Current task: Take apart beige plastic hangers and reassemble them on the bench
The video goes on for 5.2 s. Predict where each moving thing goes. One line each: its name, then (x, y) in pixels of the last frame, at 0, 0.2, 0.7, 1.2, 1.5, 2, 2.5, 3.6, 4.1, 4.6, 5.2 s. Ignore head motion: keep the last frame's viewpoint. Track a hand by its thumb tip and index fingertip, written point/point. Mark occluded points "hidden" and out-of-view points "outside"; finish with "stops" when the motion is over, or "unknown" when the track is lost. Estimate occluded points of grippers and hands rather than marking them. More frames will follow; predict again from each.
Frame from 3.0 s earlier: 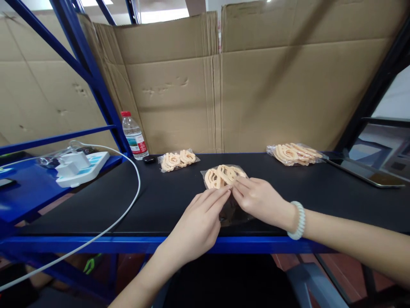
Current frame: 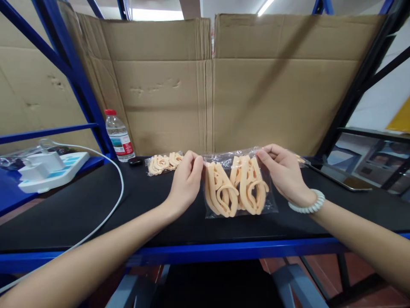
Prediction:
clear bag of beige hangers: (237, 184) (247, 171) (282, 133) (279, 153) (283, 152) stops
clear plastic hanger bag: (165, 163) (165, 163) (165, 163) (165, 163) (165, 163) (165, 163) (173, 163) (199, 171) (198, 176) (210, 165) (205, 185)
bunch of beige folded hangers: (165, 163) (165, 163) (165, 163) (165, 163) (165, 163) (165, 163) (173, 163) (198, 170) (198, 176) (210, 165) (205, 185)
left hand: (202, 159)/(200, 170) (218, 143)/(217, 152) unknown
right hand: (258, 152)/(257, 159) (263, 141)/(264, 148) (285, 120)/(287, 123) (285, 143)/(288, 146) (291, 142)/(294, 145) (241, 139)/(237, 139) (188, 171)/(185, 172) (214, 190)/(219, 180) (213, 181)/(218, 182) (230, 148)/(229, 160) (213, 183)/(219, 174)

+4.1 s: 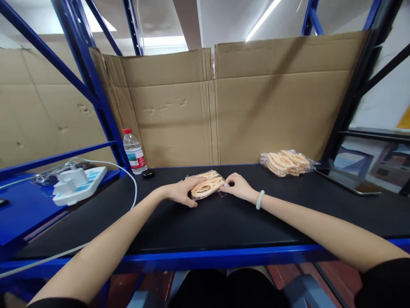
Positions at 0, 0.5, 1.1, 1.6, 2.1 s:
clear plastic hanger bag: (206, 185) (217, 175) (214, 193) (218, 192) (223, 190)
bunch of beige folded hangers: (206, 185) (217, 175) (214, 193) (217, 192) (219, 190)
left hand: (195, 206)/(208, 181) (214, 177)/(212, 168) (208, 184)/(207, 174) (214, 192)/(215, 183) (214, 191)/(214, 182)
right hand: (221, 189)/(226, 189) (235, 158)/(234, 169) (220, 191)/(226, 182) (227, 197)/(232, 203) (250, 188)/(257, 193)

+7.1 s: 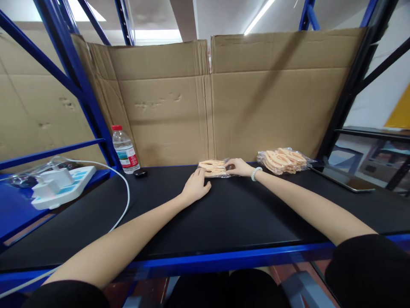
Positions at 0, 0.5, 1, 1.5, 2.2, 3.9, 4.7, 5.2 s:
clear plastic hanger bag: (215, 169) (214, 170) (212, 170) (209, 171) (211, 164) (201, 131) (286, 149) (293, 154)
left hand: (208, 182)/(207, 172) (204, 180)/(204, 176) (202, 181)/(205, 176) (196, 168)/(195, 167) unknown
right hand: (226, 174)/(223, 170) (222, 175)/(217, 164) (219, 177)/(208, 165) (215, 176)/(206, 166) (215, 176)/(206, 160) unknown

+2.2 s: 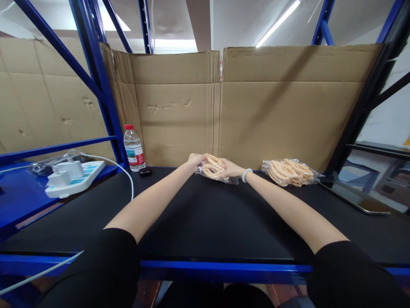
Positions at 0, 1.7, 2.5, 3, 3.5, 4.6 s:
clear plastic hanger bag: (214, 169) (207, 135) (292, 160) (299, 166) stops
beige folding hanger: hidden (226, 183) (226, 183) (226, 183) (225, 185) (214, 192)
bunch of beige folded hangers: (214, 169) (223, 173) stops

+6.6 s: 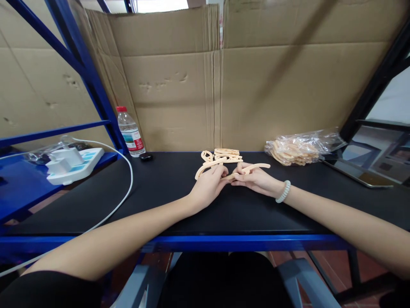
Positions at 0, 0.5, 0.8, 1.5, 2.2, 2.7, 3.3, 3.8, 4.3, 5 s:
beige folding hanger: (212, 169) (206, 171) (208, 170) (207, 168) (206, 171) (207, 171) (203, 171) (213, 169) (216, 170) (225, 171)
left hand: (228, 180)/(226, 179) (230, 183)/(225, 183) (230, 184)/(227, 184) (229, 180)/(228, 186) (227, 185)/(221, 187) (228, 186)/(221, 186) (228, 186)/(223, 187) (227, 187)/(228, 188) (233, 188)/(231, 188) (227, 173)/(219, 157)
right hand: (236, 177)/(245, 175) (230, 182)/(236, 184) (232, 183)/(244, 193) (229, 175)/(236, 188) (226, 182)/(235, 190) (226, 181)/(235, 190) (229, 177)/(236, 187) (244, 176)/(253, 180) (244, 166)/(253, 171) (242, 169)/(238, 176)

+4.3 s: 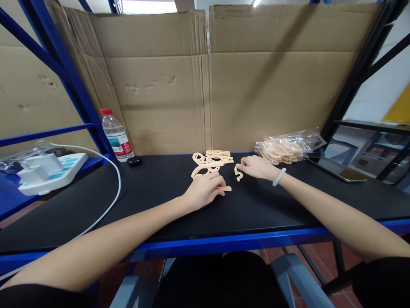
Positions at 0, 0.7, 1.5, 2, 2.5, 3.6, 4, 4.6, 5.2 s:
beige folding hanger: (206, 172) (215, 173) (202, 169) (205, 171) (205, 171) (198, 170) (200, 171) (203, 171) (215, 176)
curved beige hanger arm piece: hidden (224, 180) (220, 181) (237, 175) (242, 168) (224, 173) (229, 173) (229, 173) hidden
left hand: (224, 189)/(222, 189) (218, 175)/(209, 160) (212, 160)/(211, 169) (217, 169)/(217, 177) (218, 170)/(217, 179) (207, 171)/(206, 174) (209, 174)/(206, 172) (210, 174)/(209, 172) (222, 183)/(221, 168)
right hand: (235, 167)/(244, 172) (232, 171)/(228, 178) (228, 181)/(226, 184) (225, 181)/(225, 183) (223, 183)/(224, 188) (223, 186)/(218, 190) (237, 165)/(232, 164) (229, 183)/(224, 182) (223, 174)/(221, 169)

